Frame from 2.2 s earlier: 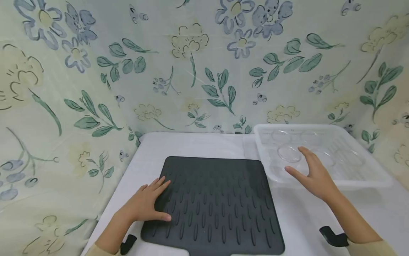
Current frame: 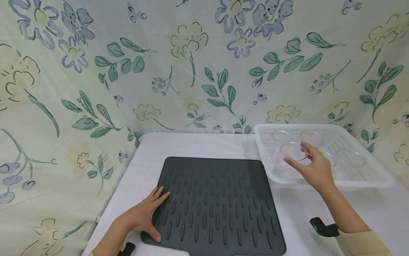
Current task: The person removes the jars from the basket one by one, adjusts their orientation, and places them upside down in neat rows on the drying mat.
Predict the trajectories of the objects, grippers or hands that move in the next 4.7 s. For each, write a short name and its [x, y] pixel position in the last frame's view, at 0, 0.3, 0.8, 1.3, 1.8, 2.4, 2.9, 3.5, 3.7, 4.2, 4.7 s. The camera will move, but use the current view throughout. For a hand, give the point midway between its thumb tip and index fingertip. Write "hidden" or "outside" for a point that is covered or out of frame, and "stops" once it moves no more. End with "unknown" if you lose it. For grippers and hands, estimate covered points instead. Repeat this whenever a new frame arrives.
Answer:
clear plastic jar: [288, 160] [289, 158] [290, 157] [291, 156] [287, 157] [275, 165] [264, 177] [254, 185] [250, 187] [245, 190] [238, 193]
right hand: [300, 151] [300, 149] [302, 146] [303, 144] [297, 148] [287, 157] [275, 172] [264, 178] [258, 180] [252, 184] [245, 186]

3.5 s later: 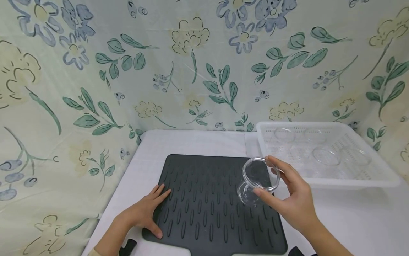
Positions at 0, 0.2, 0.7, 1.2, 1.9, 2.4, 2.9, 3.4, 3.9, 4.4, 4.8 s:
clear plastic jar: [256, 183] [252, 185] [247, 187] [240, 191] [232, 198] [230, 200] [225, 192] [224, 189] [224, 190] [230, 189] [232, 186]
left hand: [170, 211] [172, 209] [188, 189] [218, 185] [234, 190] [233, 192] [228, 184] [224, 180] [215, 182] [213, 185] [217, 190]
right hand: [267, 176] [260, 178] [254, 182] [247, 184] [238, 192] [239, 193] [230, 201] [227, 202] [239, 201] [253, 192] [259, 184]

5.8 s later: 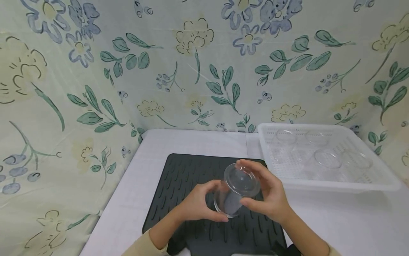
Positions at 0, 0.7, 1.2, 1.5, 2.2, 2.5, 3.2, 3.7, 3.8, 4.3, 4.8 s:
clear plastic jar: [236, 189] [227, 187] [223, 182] [218, 177] [202, 166] [199, 162] [190, 160] stops
left hand: [231, 201] [217, 197] [182, 212] [175, 220] [173, 220] unknown
right hand: [245, 179] [235, 178] [229, 174] [224, 168] [208, 154] [203, 151] [192, 149] [189, 148] [189, 148] [189, 148] [203, 150]

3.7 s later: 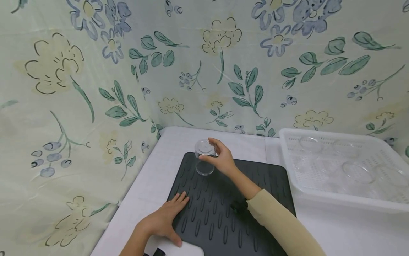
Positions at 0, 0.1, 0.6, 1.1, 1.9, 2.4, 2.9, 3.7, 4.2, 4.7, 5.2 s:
right hand: [209, 148] [208, 148] [208, 148] [223, 151] [262, 159] [294, 164] [322, 170] [380, 174] [376, 174] [370, 172] [367, 172]

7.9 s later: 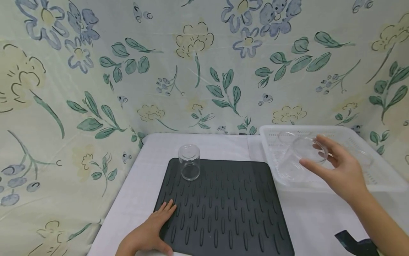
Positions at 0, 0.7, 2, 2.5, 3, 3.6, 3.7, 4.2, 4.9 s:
clear plastic jar: [301, 159] [285, 167] [256, 191] [248, 196] [246, 200] [243, 202] [243, 202] [241, 204] [237, 203]
right hand: [315, 149] [295, 159] [263, 183] [255, 187] [252, 190] [248, 194] [247, 195] [247, 196] [248, 201]

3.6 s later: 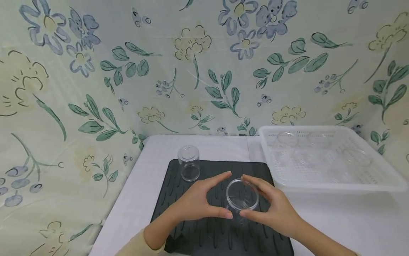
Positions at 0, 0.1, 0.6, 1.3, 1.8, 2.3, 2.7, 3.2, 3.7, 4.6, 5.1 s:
clear plastic jar: [240, 202] [240, 202] [239, 203] [234, 202] [233, 199] [230, 198] [233, 198] [239, 197] [240, 195] [239, 200] [236, 198]
left hand: [235, 193] [237, 193] [242, 195] [238, 194] [236, 191] [230, 191] [224, 193] [223, 197] [228, 202] [238, 212] [230, 209]
right hand: [245, 194] [245, 194] [244, 196] [246, 200] [234, 212] [238, 210] [250, 206] [262, 196] [266, 191] [251, 192] [247, 190]

